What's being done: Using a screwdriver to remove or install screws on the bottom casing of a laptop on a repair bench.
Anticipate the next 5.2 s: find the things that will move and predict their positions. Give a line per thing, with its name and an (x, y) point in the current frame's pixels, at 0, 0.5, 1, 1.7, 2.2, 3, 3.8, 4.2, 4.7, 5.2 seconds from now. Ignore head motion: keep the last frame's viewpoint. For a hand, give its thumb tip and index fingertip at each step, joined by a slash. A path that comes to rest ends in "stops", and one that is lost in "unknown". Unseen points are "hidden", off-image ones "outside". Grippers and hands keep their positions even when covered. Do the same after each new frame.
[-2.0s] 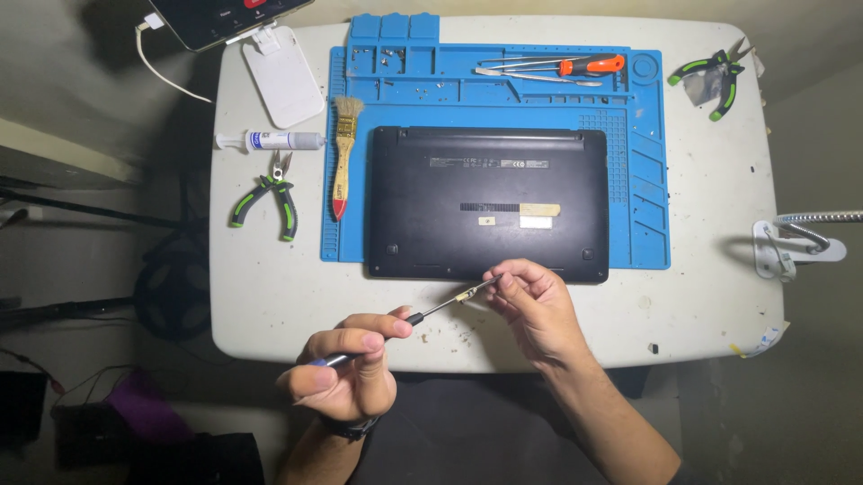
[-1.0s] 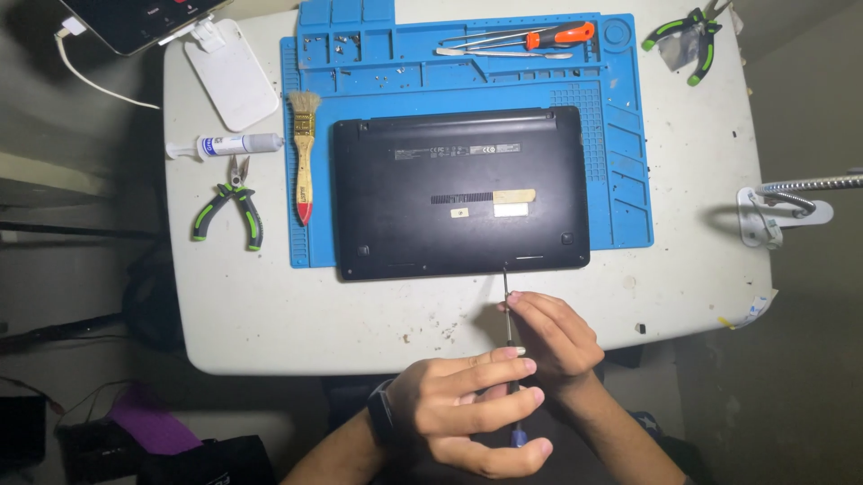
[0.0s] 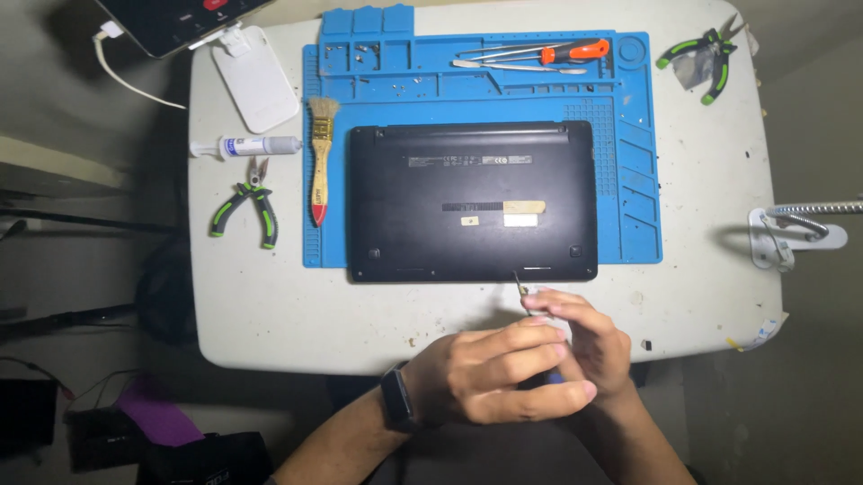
black precision screwdriver with blue cap: (537, 331) (569, 331) (589, 322) (588, 310) (593, 321) (554, 298) (436, 288) (439, 286) (440, 291) (396, 288)
left hand: (559, 382)/(585, 390) (578, 349)/(587, 352) (566, 353)/(617, 350) (562, 337)/(598, 341) (571, 345)/(619, 363) (527, 347)/(574, 326) (397, 288)/(354, 279) (404, 289)/(365, 284) (412, 292)/(377, 282) (344, 300)/(282, 299)
right hand: (548, 335)/(553, 312) (558, 361)/(588, 298) (555, 332)/(601, 273) (553, 299)/(574, 258) (543, 299)/(594, 296) (521, 318)/(582, 259) (499, 290)/(493, 286) (494, 292)/(487, 288) (489, 297)/(479, 295) (538, 258)/(527, 259)

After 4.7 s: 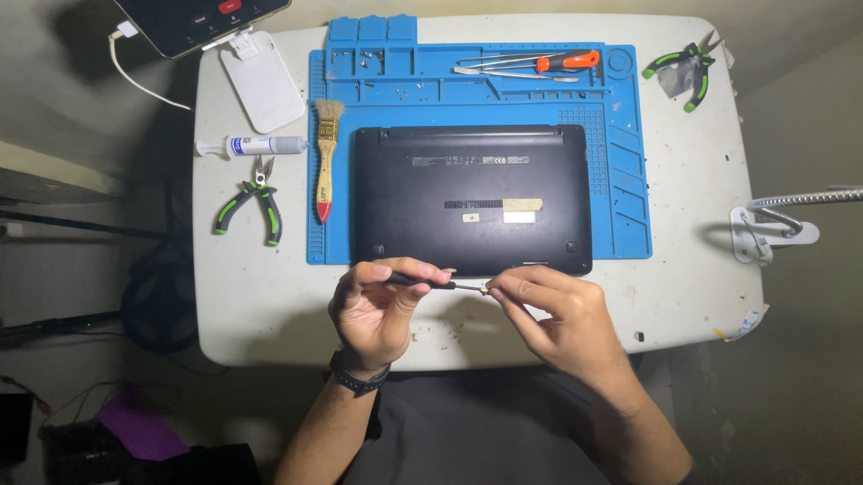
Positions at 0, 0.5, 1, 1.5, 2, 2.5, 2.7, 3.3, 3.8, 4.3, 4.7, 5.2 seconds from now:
black precision screwdriver with blue cap: (446, 284) (403, 283) (412, 291) (418, 290) (457, 295) (604, 255) (627, 240) (655, 251) (651, 273) (677, 300) (679, 298) (678, 282)
left hand: (419, 286)/(387, 274) (354, 293)/(295, 291) (370, 303)/(315, 313) (378, 306)/(325, 321) (449, 315)/(427, 346) (592, 265)/(614, 247) (650, 248)/(693, 212) (688, 252)/(752, 226) (690, 271)/(762, 266) (713, 325)/(748, 325) (701, 302)/(772, 310) (699, 286)/(766, 294)
right hand: (493, 290)/(483, 288) (537, 255)/(526, 256) (520, 264)/(512, 268) (519, 261)/(510, 264) (544, 247)/(526, 246) (634, 247)/(633, 254) (602, 253)/(600, 250) (612, 262)/(608, 256) (617, 271)/(619, 271) (639, 300)/(688, 266) (636, 279)/(712, 260) (644, 274)/(706, 255)

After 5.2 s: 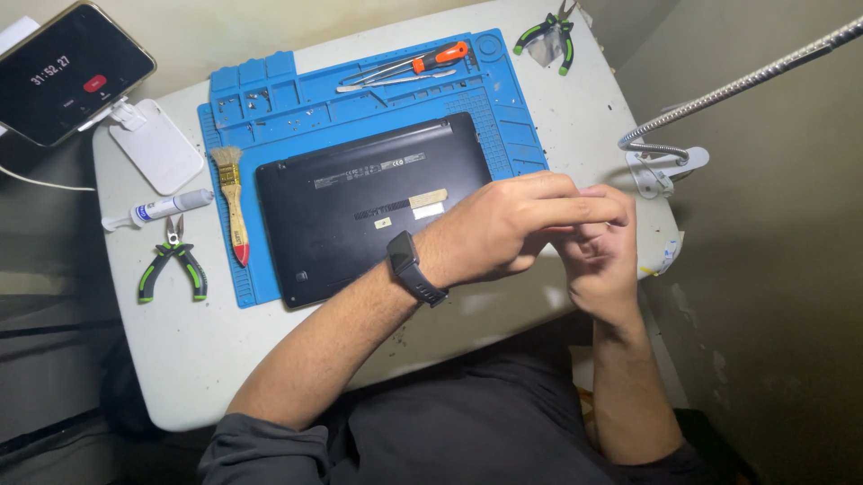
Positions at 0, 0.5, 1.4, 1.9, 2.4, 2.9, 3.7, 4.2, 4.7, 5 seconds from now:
black precision screwdriver with blue cap: (564, 229) (561, 226) (563, 225) (563, 235) (365, 183) (299, 180) (308, 178) (311, 178) (319, 186) (302, 152)
left hand: (571, 228)/(616, 218) (566, 224)/(621, 208) (567, 222)/(604, 203) (556, 228)/(606, 221) (324, 171)/(282, 139) (265, 179)/(224, 165) (256, 180)/(214, 172) (257, 182)/(214, 172) (308, 186)/(213, 178) (290, 146)/(188, 139)
right hand: (546, 231)/(591, 198) (538, 235)/(579, 189) (543, 229)/(591, 202) (540, 228)/(588, 215) (460, 226)/(467, 191) (372, 184)/(355, 179) (417, 160)/(409, 161) (419, 162)/(410, 162) (417, 163)/(411, 165) (402, 137)/(401, 139)

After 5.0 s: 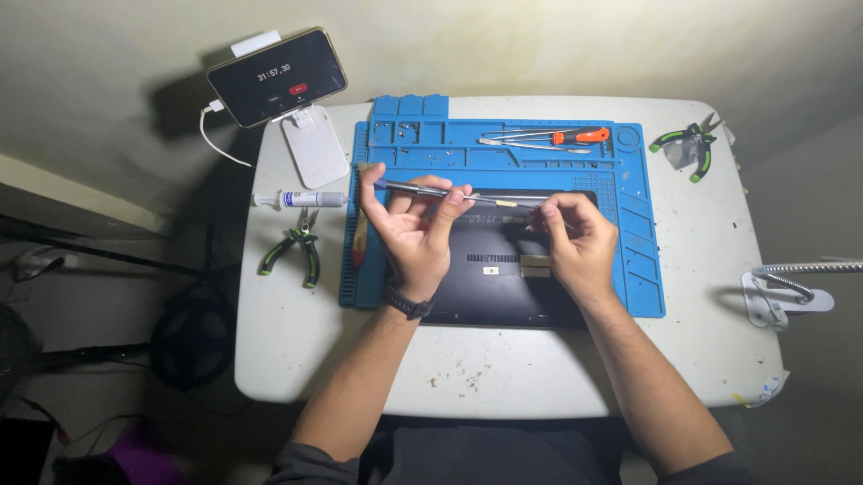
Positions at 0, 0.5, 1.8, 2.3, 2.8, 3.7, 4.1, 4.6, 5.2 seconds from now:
black precision screwdriver with blue cap: (458, 195) (585, 106) (643, 124) (644, 127) (647, 133) (639, 134) (649, 136) (642, 133) (638, 133)
left hand: (458, 191)/(380, 163) (587, 106)/(576, 26) (649, 128)/(704, 49) (649, 131)/(706, 55) (645, 132)/(714, 67) (656, 107)/(699, 72) (672, 110)/(713, 87) (633, 110)/(703, 74) (652, 117)/(694, 73)
right hand: (544, 205)/(541, 206) (659, 177)/(646, 163) (621, 181)/(609, 171) (621, 182)/(608, 174) (629, 169)/(619, 148) (636, 137)/(665, 118) (638, 138)/(665, 115) (637, 137)/(666, 110) (634, 141)/(675, 132)

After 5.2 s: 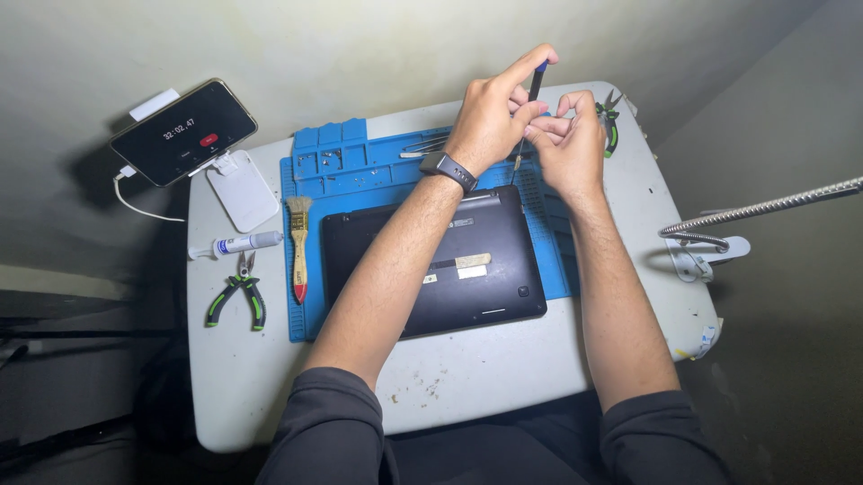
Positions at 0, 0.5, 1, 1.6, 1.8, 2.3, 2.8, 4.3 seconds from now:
black precision screwdriver with blue cap: (527, 123) (521, 123) (498, 140) (508, 150) (501, 153) (344, 174) (311, 183) (280, 185)
left hand: (534, 107)/(555, 62) (526, 108)/(551, 51) (506, 131)/(521, 91) (521, 146)/(534, 104) (502, 142)/(525, 110) (345, 160)/(343, 128) (309, 170)/(298, 143) (274, 174)/(255, 133)
right hand: (530, 130)/(561, 116) (525, 127)/(553, 112) (503, 149)/(530, 132) (502, 156)/(540, 140) (500, 156)/(531, 147) (352, 172)/(364, 161) (314, 185)/(328, 170) (285, 184)/(299, 167)

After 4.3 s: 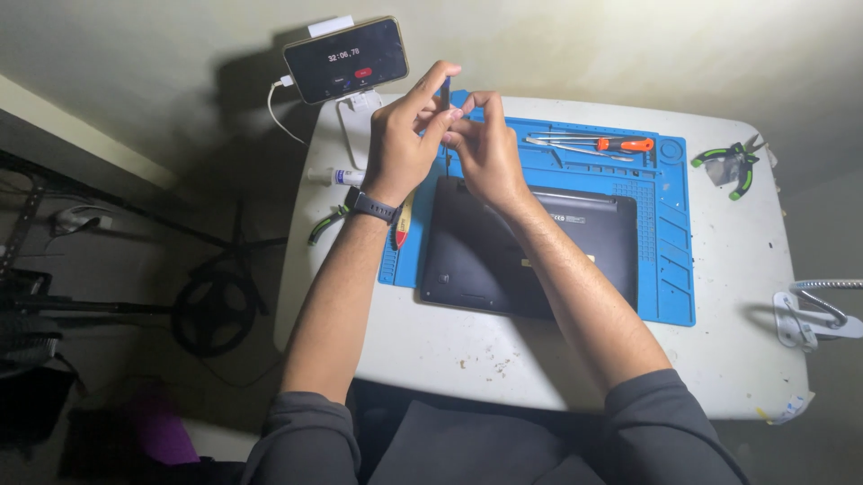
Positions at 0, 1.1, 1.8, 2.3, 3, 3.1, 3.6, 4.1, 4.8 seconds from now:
black precision screwdriver with blue cap: (446, 127) (452, 110) (428, 200) (413, 359) (409, 342) (410, 339) (409, 332) (412, 312) (478, 284)
left hand: (445, 115)/(457, 69) (451, 95)/(470, 50) (436, 184)/(430, 141) (425, 372)/(418, 398) (413, 355)/(406, 373) (412, 356)/(410, 369) (413, 328)/(412, 341) (414, 309)/(430, 320) (442, 293)/(426, 290)
right hand: (446, 128)/(466, 115) (445, 115)/(481, 111) (425, 209)/(448, 183) (423, 374)/(431, 374) (425, 346)/(436, 356) (423, 346)/(435, 351) (419, 328)/(440, 326) (428, 304)/(444, 325) (479, 283)/(477, 269)

